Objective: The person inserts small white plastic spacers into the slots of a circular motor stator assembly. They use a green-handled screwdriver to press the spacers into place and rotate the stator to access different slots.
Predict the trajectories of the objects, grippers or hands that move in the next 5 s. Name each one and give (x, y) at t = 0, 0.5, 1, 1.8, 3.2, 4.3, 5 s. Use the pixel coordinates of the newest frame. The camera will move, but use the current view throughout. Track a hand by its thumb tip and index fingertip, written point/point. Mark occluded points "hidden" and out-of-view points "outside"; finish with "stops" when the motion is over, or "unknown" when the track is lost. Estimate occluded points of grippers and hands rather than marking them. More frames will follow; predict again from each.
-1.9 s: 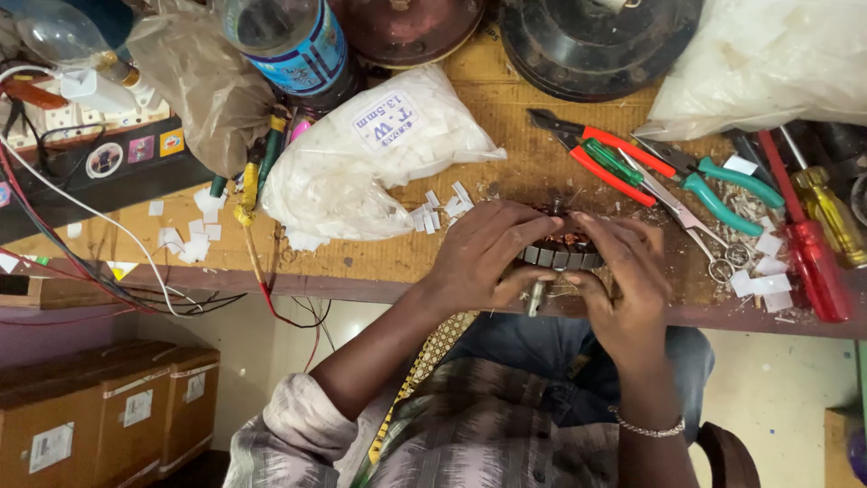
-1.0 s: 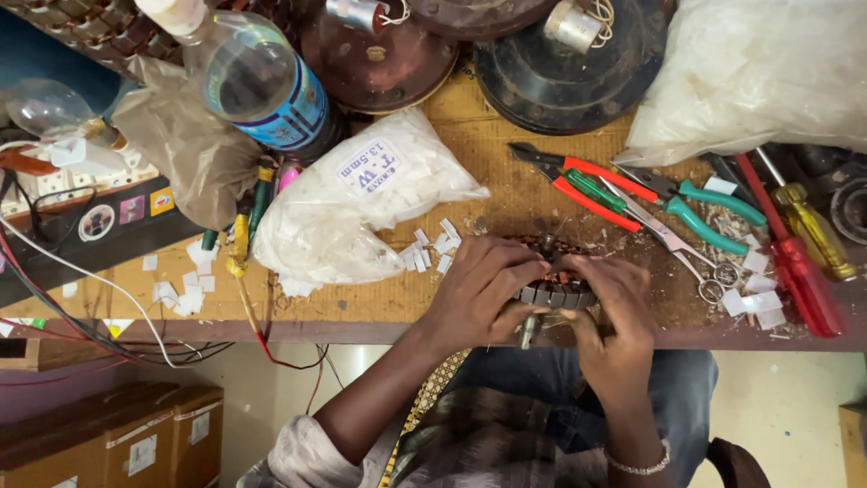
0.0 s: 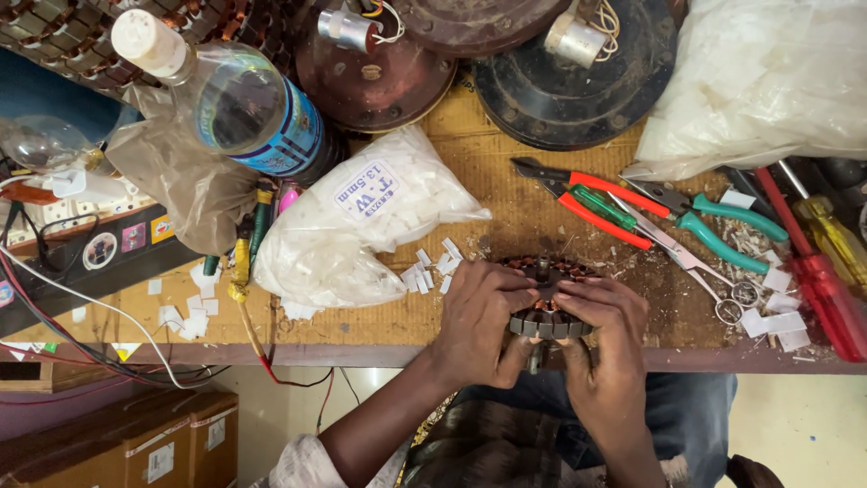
green-handled screwdriver: (610, 211) (610, 211) (610, 211) (610, 211) (622, 369) (607, 324) (598, 340)
right hand: (553, 327)/(564, 299) (560, 330)/(567, 294) (562, 326)/(583, 277) (595, 327)/(613, 282) (602, 377)/(612, 343) (581, 327)/(597, 315) (574, 351)/(579, 330)

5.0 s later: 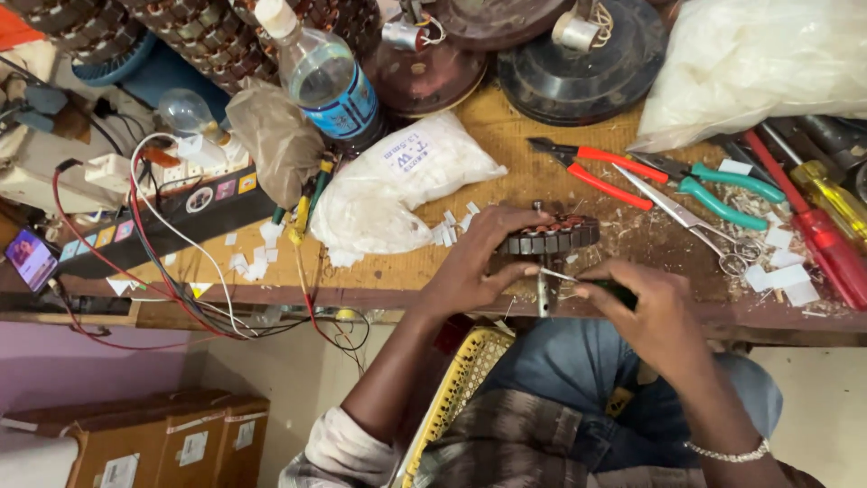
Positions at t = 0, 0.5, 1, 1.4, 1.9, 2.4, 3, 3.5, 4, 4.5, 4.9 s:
circular motor stator with shaft: (545, 236) (555, 238) (564, 239) (558, 235) (562, 237) (561, 235) (568, 230) stops
green-handled screwdriver: (604, 287) (625, 269) (644, 271) (694, 265) (677, 239) (661, 238) (674, 242) stops
left hand: (542, 272)/(546, 216) (559, 265)/(563, 226) (551, 259)/(579, 229) (554, 255)/(554, 231) (554, 258)/(548, 232) (545, 256)/(548, 202) (540, 249)/(553, 214) (546, 254)/(574, 193) (545, 246)/(564, 219) (561, 260)/(569, 194) (558, 253)/(569, 212)
right hand: (580, 292)/(586, 275) (596, 270)/(609, 254) (615, 270)/(648, 249) (683, 250)/(706, 251) (670, 221)/(690, 236) (676, 227)/(679, 221) (594, 279)/(601, 243) (618, 278)/(590, 243) (610, 258)/(589, 247) (618, 252)/(600, 248) (614, 253)/(601, 247)

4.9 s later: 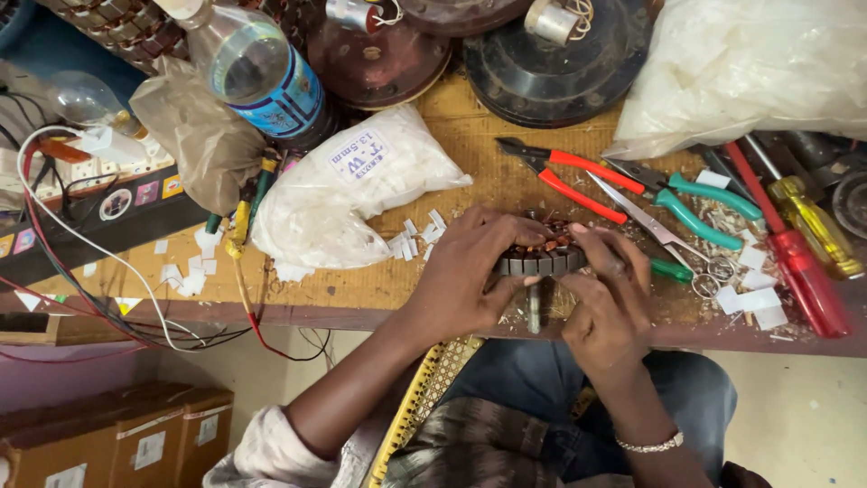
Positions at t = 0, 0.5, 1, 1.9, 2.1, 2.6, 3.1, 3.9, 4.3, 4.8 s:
circular motor stator with shaft: (539, 255) (542, 255) (519, 245) (519, 245) (519, 245) (519, 245) (519, 245) (519, 245) (519, 245) (535, 233)
small white plastic spacer: hidden hidden hidden (453, 310) (487, 354) (497, 361) (517, 364) (519, 367) (573, 347) (563, 256)
left hand: (525, 279)/(538, 238) (545, 284)/(549, 242) (407, 282)/(405, 250) (448, 315)/(456, 305) (472, 362)/(473, 350) (476, 366)/(479, 358) (500, 370)/(495, 368) (490, 364)/(500, 366) (499, 335)/(497, 311) (519, 256)/(542, 204)
right hand: (585, 278)/(571, 273) (585, 277)/(572, 271) (609, 292)/(588, 268) (530, 334)/(531, 310) (496, 356)/(501, 334) (506, 365)/(505, 351) (528, 359)/(532, 354) (524, 390)/(531, 355) (583, 345)/(588, 343) (587, 253)/(587, 247)

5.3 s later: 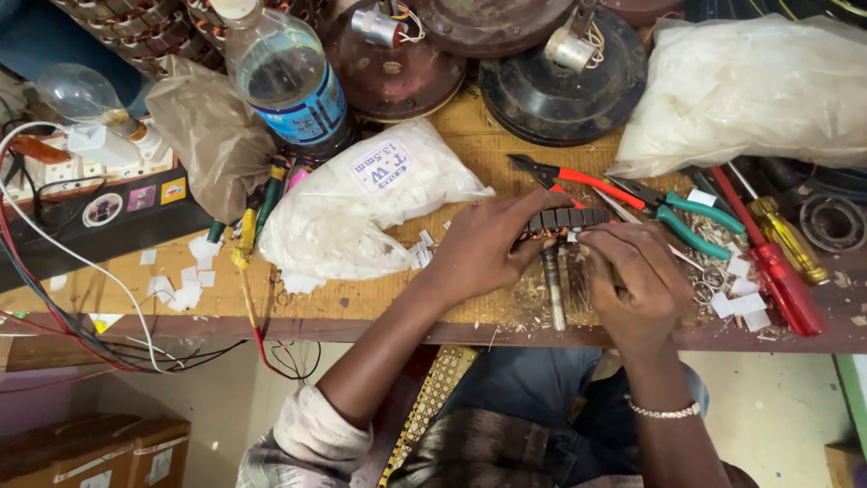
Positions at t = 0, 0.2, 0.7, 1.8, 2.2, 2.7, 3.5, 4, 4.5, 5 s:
circular motor stator with shaft: (553, 224) (550, 216) (546, 222) (554, 221) (556, 220) (562, 215) (559, 248) (543, 272) (544, 275) (547, 280)
small white plastic spacer: (572, 237) (568, 228) (561, 231) hidden hidden (570, 223) (566, 263) hidden hidden hidden
left hand: (546, 245)/(567, 189) (538, 243)/(564, 187) (556, 238)/(563, 187) (559, 236)/(558, 194) (554, 241)/(553, 194) (556, 238)/(557, 200) (553, 273)/(572, 225) (538, 298)/(534, 235) (539, 293)/(528, 255) (538, 294)/(530, 258)
right hand: (589, 239)/(591, 230) (583, 233)/(584, 216) (576, 239)/(578, 219) (579, 245)/(579, 226) (583, 260)/(569, 228) (585, 251)/(575, 228) (574, 268)/(592, 252) (555, 293)/(572, 246) (566, 297)/(570, 260) (559, 306)/(570, 267)

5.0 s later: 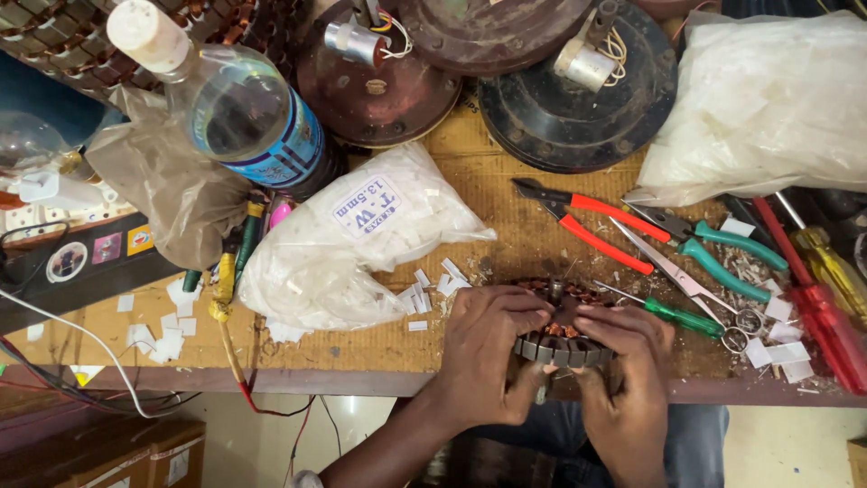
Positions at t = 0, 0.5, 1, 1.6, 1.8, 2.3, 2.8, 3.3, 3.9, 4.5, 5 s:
circular motor stator with shaft: (557, 332) (558, 330) (565, 329) (565, 329) (565, 330) (569, 324) (571, 316) (569, 314) (567, 316) (566, 307) (559, 317)
green-handled screwdriver: (667, 313) (667, 313) (667, 313) (667, 313) (667, 313) (667, 313) (682, 312) (716, 356) (709, 382) (632, 379) (706, 275)
left hand: (547, 360)/(537, 318) (544, 359)/(541, 319) (566, 355)/(572, 321) (566, 356)/(563, 318) (570, 356)/(566, 316) (562, 350)/(562, 308) (534, 325)/(581, 296) (548, 336)/(579, 294) (532, 335)/(594, 288) (532, 324)/(593, 289) (548, 342)/(575, 291)
right hand: (571, 362)/(583, 324) (572, 362)/(586, 321) (601, 359)/(598, 315) (585, 347)/(597, 319) (584, 344)/(602, 319) (615, 351)/(633, 318) (713, 334)/(725, 318) (744, 362)/(799, 330) (701, 390)/(817, 394) (629, 394)/(653, 427) (692, 296)/(754, 242)

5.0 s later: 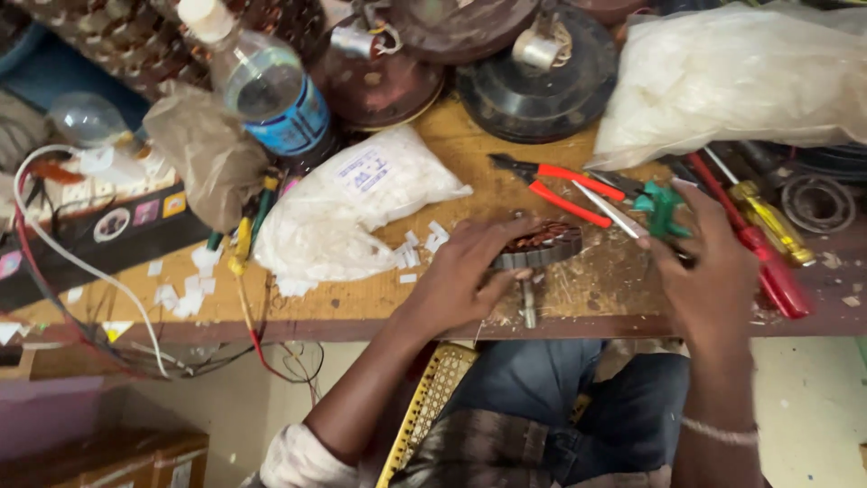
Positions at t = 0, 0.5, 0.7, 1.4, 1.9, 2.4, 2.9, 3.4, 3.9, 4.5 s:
circular motor stator with shaft: (530, 247) (536, 250) (539, 249) (545, 238) stops
green-handled screwdriver: (660, 217) (616, 207) stops
small white plastic spacer: (408, 278) (408, 278) (408, 278) hidden hidden hidden (488, 383) (502, 384) (506, 376) hidden
left hand: (521, 269)/(539, 217) (526, 271)/(537, 223) (531, 271)/(539, 225) (419, 298)/(415, 267) (429, 335)/(402, 280) (391, 345)/(403, 339) (495, 391)/(498, 375) (496, 391)/(499, 378) (500, 384)/(509, 368) (496, 375)/(504, 368)
right hand: (645, 230)/(687, 174) (560, 276)/(552, 204) (564, 275)/(554, 207) (621, 266)/(626, 252) (653, 310)/(650, 313) (526, 378)/(519, 365) (506, 389)/(506, 379) (513, 389)/(515, 374) (515, 382)/(517, 371) (526, 364)/(534, 361)

